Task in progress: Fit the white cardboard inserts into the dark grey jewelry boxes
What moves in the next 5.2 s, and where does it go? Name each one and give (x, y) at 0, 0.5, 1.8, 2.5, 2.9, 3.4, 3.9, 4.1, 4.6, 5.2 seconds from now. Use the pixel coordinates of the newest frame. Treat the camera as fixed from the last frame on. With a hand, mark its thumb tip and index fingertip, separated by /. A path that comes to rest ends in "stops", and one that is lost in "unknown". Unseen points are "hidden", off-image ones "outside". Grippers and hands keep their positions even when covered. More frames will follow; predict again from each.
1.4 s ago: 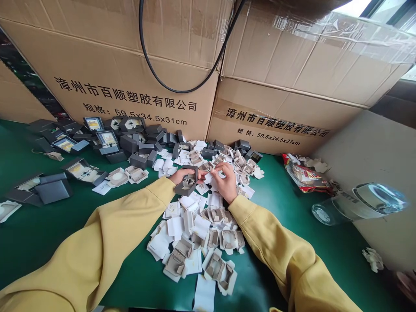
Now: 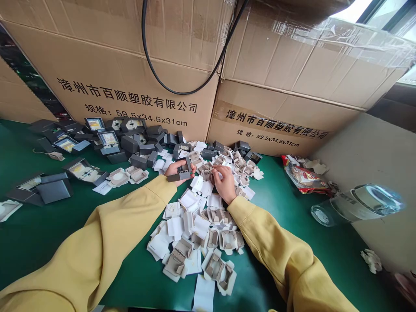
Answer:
dark grey hinged jewelry box: (181, 172) (181, 172) (185, 179) (187, 182) (189, 183) (191, 185) (192, 186) (193, 184) (194, 185) (196, 177)
white cardboard insert: hidden hidden (219, 165) (206, 174) (206, 175) (207, 176) (208, 176) (209, 175) stops
left hand: (187, 161)/(192, 167) (187, 161)/(191, 166) (193, 170)/(197, 176) (196, 170)/(205, 169) (197, 172)/(204, 172) (200, 173)/(207, 174) (201, 174)/(205, 177) (201, 172)/(205, 175) (203, 178)/(207, 178) (202, 167)/(206, 169)
right hand: (216, 170)/(212, 171) (216, 170)/(215, 164) (222, 167)/(220, 163) (205, 181)/(206, 172) (213, 175)/(209, 174) (212, 173)/(212, 178) (213, 172)/(211, 177) (214, 173)/(209, 172) (210, 173)/(207, 175) (218, 169)/(215, 170)

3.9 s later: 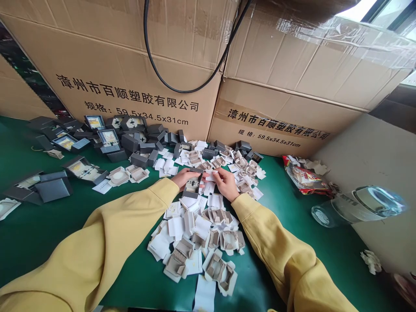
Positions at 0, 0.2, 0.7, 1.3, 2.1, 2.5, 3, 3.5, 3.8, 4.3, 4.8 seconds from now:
dark grey hinged jewelry box: (193, 185) (194, 184) (195, 185) (197, 176) (202, 175) (204, 177) (206, 180) stops
left hand: (202, 174)/(206, 176) (202, 172)/(206, 175) (205, 178)/(208, 178) (203, 167)/(207, 169) (207, 175)/(204, 172) (204, 171)/(208, 170) (208, 180)/(209, 174) (206, 184)/(208, 176) (207, 186)/(208, 178) stops
right hand: (214, 172)/(212, 177) (215, 172)/(210, 171) (212, 172)/(208, 175) (219, 168)/(216, 170) (210, 178)/(207, 179) (210, 176)/(209, 176) (207, 177)/(205, 179) stops

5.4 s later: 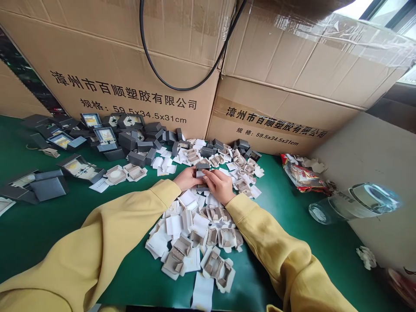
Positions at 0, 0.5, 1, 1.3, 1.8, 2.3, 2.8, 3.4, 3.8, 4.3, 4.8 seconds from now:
dark grey hinged jewelry box: (202, 175) (201, 174) (200, 173) (194, 168) (194, 168) (195, 170) (196, 172) stops
white cardboard insert: (200, 173) (200, 172) (199, 172) (191, 162) (192, 162) (193, 164) (195, 170) (196, 178) stops
left hand: (207, 183)/(207, 174) (206, 181)/(205, 173) (206, 181)/(205, 172) (201, 171)/(202, 165) (200, 170)/(202, 164) (200, 171)/(201, 165) (203, 177)/(203, 169) (201, 170)/(203, 166) (199, 171)/(201, 168) (201, 170)/(202, 168) (202, 172)/(205, 169)
right hand: (206, 178)/(202, 173) (203, 176)/(201, 172) (208, 175)/(201, 174) (207, 174)/(206, 167) (219, 170)/(218, 162) (228, 171)/(223, 168) (234, 170)/(230, 160) (230, 166)/(228, 164) (226, 164)/(226, 160) (225, 163)/(223, 159) (215, 167)/(213, 162)

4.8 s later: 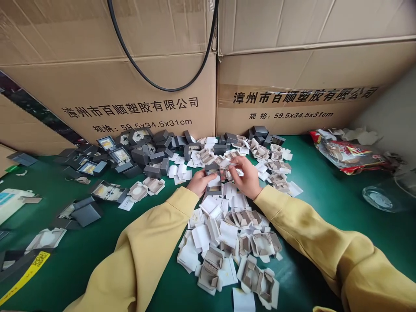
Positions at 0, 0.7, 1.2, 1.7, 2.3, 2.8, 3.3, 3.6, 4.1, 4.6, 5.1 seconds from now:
dark grey hinged jewelry box: (213, 179) (221, 179) (219, 180) (218, 179) (217, 185) (204, 174) (203, 175) (204, 174) (206, 179) (205, 180) (201, 178)
white cardboard insert: (214, 181) (219, 179) (218, 181) (216, 181) (216, 188) (203, 167) (203, 175) (204, 174) (206, 182) (205, 182) (202, 180)
left hand: (219, 174)/(221, 170) (216, 172)/(221, 172) (216, 171)/(221, 165) (215, 170)/(218, 163) (221, 177)/(226, 171) (205, 164)/(210, 157) (205, 164)/(213, 166) (204, 164)/(212, 165) (210, 168)/(217, 172) (211, 169)/(218, 173) (207, 166)/(215, 170)
right hand: (232, 167)/(229, 162) (228, 172)/(224, 170) (226, 175)/(218, 170) (223, 173)/(219, 171) (220, 174)/(223, 169) (219, 177)/(218, 175) (217, 191)/(222, 183) (223, 205)/(219, 190) (232, 180)/(226, 175) (229, 180)/(225, 175) (226, 180)/(226, 163)

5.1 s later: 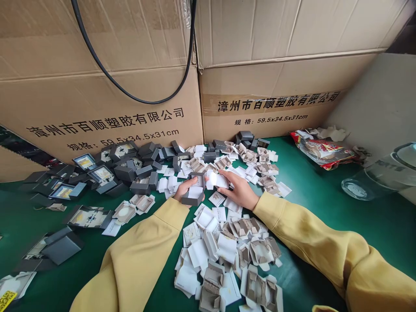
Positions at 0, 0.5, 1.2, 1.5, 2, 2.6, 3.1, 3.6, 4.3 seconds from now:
dark grey hinged jewelry box: (194, 190) (200, 191) (199, 192) (202, 193) (201, 185) (206, 178) (208, 179) (208, 180) (205, 182)
white cardboard insert: (194, 192) (201, 194) (198, 196) (202, 197) (201, 187) hidden hidden hidden hidden
white cardboard insert: (215, 179) (217, 182) (215, 183) (218, 183) (221, 172) (218, 166) (214, 177) (218, 165) (213, 171)
left hand: (199, 177)/(207, 179) (206, 181)/(213, 182) (205, 179)/(212, 181) (207, 181)/(214, 183) (202, 172)/(204, 167) (206, 175)/(206, 168) (213, 179)/(210, 174) (210, 180)/(209, 173) (206, 178)/(210, 171)
right hand: (219, 189)/(218, 172) (219, 191)/(216, 173) (219, 190)/(214, 173) (218, 192)/(214, 175) (221, 179)/(220, 166) (220, 174)/(218, 160) (214, 190)/(211, 176) (222, 173)/(218, 162) (220, 176)/(215, 166)

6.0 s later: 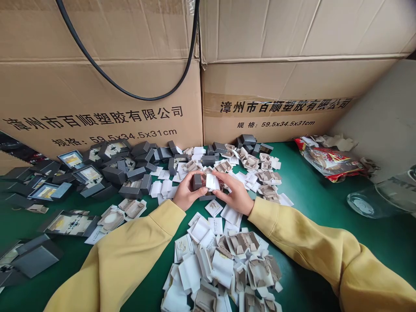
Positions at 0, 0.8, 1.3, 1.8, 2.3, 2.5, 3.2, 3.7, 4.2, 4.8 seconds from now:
white cardboard insert: (212, 182) (211, 184) (208, 186) (202, 188) (203, 189) (206, 197) (213, 192) (213, 195) (215, 195) hidden
right hand: (216, 191)/(212, 173) (213, 193)/(209, 175) (211, 196)/(209, 181) (212, 196)/(206, 190) (211, 197)/(207, 190) (210, 197)/(208, 187) (211, 196)/(207, 189) (208, 200)/(207, 195) (208, 200)/(208, 197) (208, 204)/(202, 193)

